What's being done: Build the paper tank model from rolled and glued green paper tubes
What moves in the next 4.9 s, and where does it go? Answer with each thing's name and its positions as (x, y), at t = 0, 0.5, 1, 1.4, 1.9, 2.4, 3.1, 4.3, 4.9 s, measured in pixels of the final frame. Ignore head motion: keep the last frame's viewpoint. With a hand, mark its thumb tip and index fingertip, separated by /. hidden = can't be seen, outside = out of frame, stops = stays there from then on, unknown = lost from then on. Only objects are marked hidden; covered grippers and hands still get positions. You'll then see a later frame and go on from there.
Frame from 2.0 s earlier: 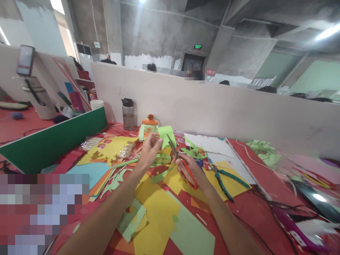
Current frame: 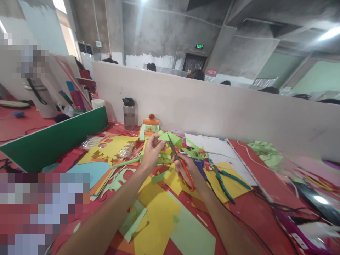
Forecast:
left hand: (165, 140)/(162, 138) (166, 139)/(164, 144) stops

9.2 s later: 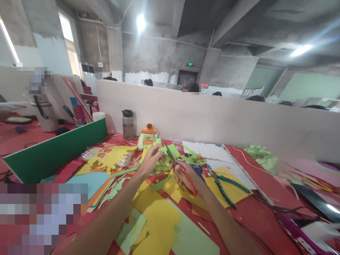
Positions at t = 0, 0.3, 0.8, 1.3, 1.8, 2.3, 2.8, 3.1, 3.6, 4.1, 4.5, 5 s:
red and yellow handled scissors: (177, 168) (177, 167) (177, 167) (200, 157) (193, 168) (191, 161) (189, 159) (192, 159) (185, 162) (175, 167) stops
bright green paper sheet: (173, 154) (173, 154) (175, 155) (191, 180) (197, 190) (173, 204) stops
small green paper cutout: hidden hidden hidden hidden (170, 170) (165, 159) (174, 163) (176, 157) (168, 149) stops
left hand: (166, 151)/(162, 153) (167, 151)/(163, 154) (166, 153)/(164, 155) (165, 155)/(163, 159) (174, 170)/(169, 173) (169, 159)/(164, 160) (176, 166)/(171, 168) (179, 160)/(174, 163) (167, 149)/(165, 155) stops
right hand: (174, 165)/(170, 170) (174, 166)/(169, 170) (172, 165)/(174, 172) (194, 154)/(190, 154) (190, 168)/(189, 160) (182, 167)/(183, 163) (179, 162)/(181, 158) (181, 159)/(185, 155) (182, 159)/(178, 163) (169, 167)/(171, 169) (169, 165)/(170, 169) (170, 165)/(168, 167)

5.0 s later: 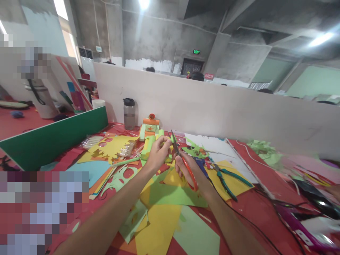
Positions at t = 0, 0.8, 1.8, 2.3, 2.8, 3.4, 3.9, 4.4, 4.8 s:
red and yellow handled scissors: (180, 158) (180, 158) (181, 158) (180, 158) (181, 158) (181, 157) (195, 150) (198, 150) (198, 150)
small green paper cutout: (172, 140) (172, 139) (172, 138) (171, 139) (171, 140) (171, 141) (179, 154) (182, 150) (181, 150)
left hand: (171, 139)/(170, 145) (172, 139)/(170, 145) (173, 140)/(170, 146) (173, 141)/(169, 148) (174, 142)/(171, 151) (174, 142)/(171, 151) (178, 160)/(176, 165) (179, 148)/(177, 154) (181, 150)/(178, 156)
right hand: (174, 157)/(172, 159) (173, 157)/(172, 159) (175, 156)/(173, 160) (175, 157)/(171, 159) (174, 157)/(171, 158) (174, 156)/(173, 159) (182, 151)/(187, 146) (185, 150)/(190, 146) (184, 150)/(189, 147)

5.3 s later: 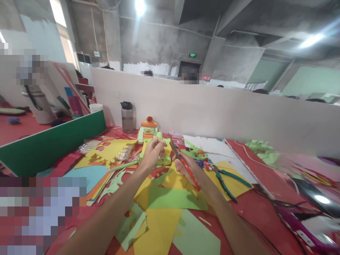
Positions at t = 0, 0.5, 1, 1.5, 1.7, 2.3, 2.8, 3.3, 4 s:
left hand: (165, 142)/(164, 147) (167, 143)/(165, 148) (167, 143)/(165, 148) (167, 143)/(164, 149) (166, 143)/(164, 148) (167, 143)/(164, 149) (168, 143)/(164, 149) (170, 145)/(166, 151) (172, 145)/(167, 153)

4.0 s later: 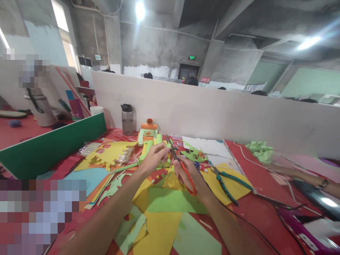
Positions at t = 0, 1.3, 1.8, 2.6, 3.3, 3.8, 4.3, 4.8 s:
red and yellow handled scissors: (178, 162) (183, 195) stops
small green paper cutout: (169, 146) (179, 163) (178, 164) (179, 162) stops
left hand: (172, 148)/(166, 155) (179, 164)/(176, 170) (181, 163)/(176, 166) (181, 163)/(182, 157) (181, 163)/(177, 163) (179, 159)/(175, 160) (178, 159)/(175, 158) (178, 163)/(176, 159)
right hand: (173, 160)/(170, 164) (180, 163)/(180, 166) (180, 163)/(181, 168) (181, 162)/(180, 164) (180, 163)/(179, 165) (179, 161)/(180, 164) (178, 161)/(178, 164) (180, 159)/(180, 162)

